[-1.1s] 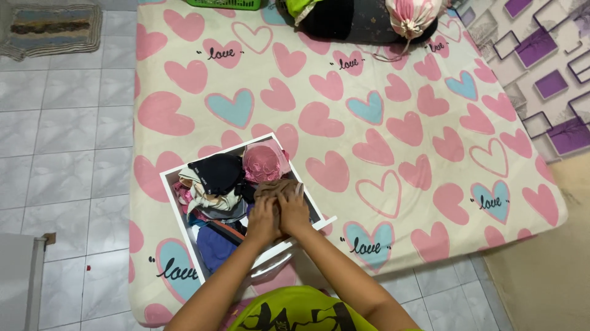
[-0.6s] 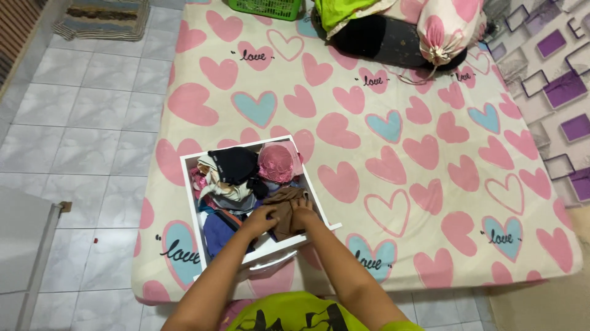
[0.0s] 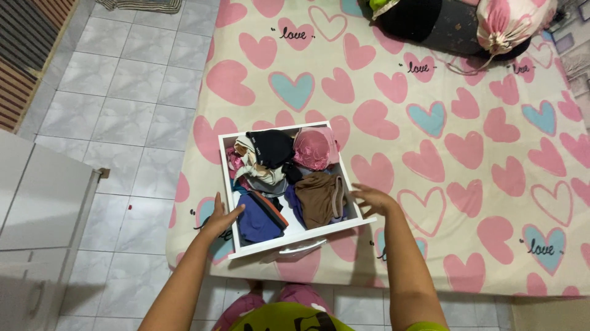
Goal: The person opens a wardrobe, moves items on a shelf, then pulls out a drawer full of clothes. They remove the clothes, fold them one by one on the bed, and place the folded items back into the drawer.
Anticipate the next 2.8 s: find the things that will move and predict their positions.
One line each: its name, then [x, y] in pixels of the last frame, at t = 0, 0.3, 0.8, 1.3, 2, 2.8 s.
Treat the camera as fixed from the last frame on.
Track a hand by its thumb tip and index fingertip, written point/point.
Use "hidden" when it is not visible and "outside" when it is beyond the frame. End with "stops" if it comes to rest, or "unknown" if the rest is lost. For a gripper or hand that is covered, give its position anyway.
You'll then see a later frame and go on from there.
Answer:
white drawer of clothes: [288, 190] [290, 197] [303, 196] [239, 261] outside [297, 215]
folded brown garment: [319, 198] [319, 198] [339, 204] [277, 249] [215, 309] [334, 221]
left hand: [242, 207]/[217, 194] [240, 222]/[237, 222] [255, 226]/[263, 226] [202, 329]/[200, 314] outside [248, 252]/[243, 239]
right hand: [350, 193]/[354, 186] [350, 202]/[344, 202] [365, 192]/[357, 197] [303, 217]/[305, 226] [236, 262]/[244, 257] [366, 206]/[361, 207]

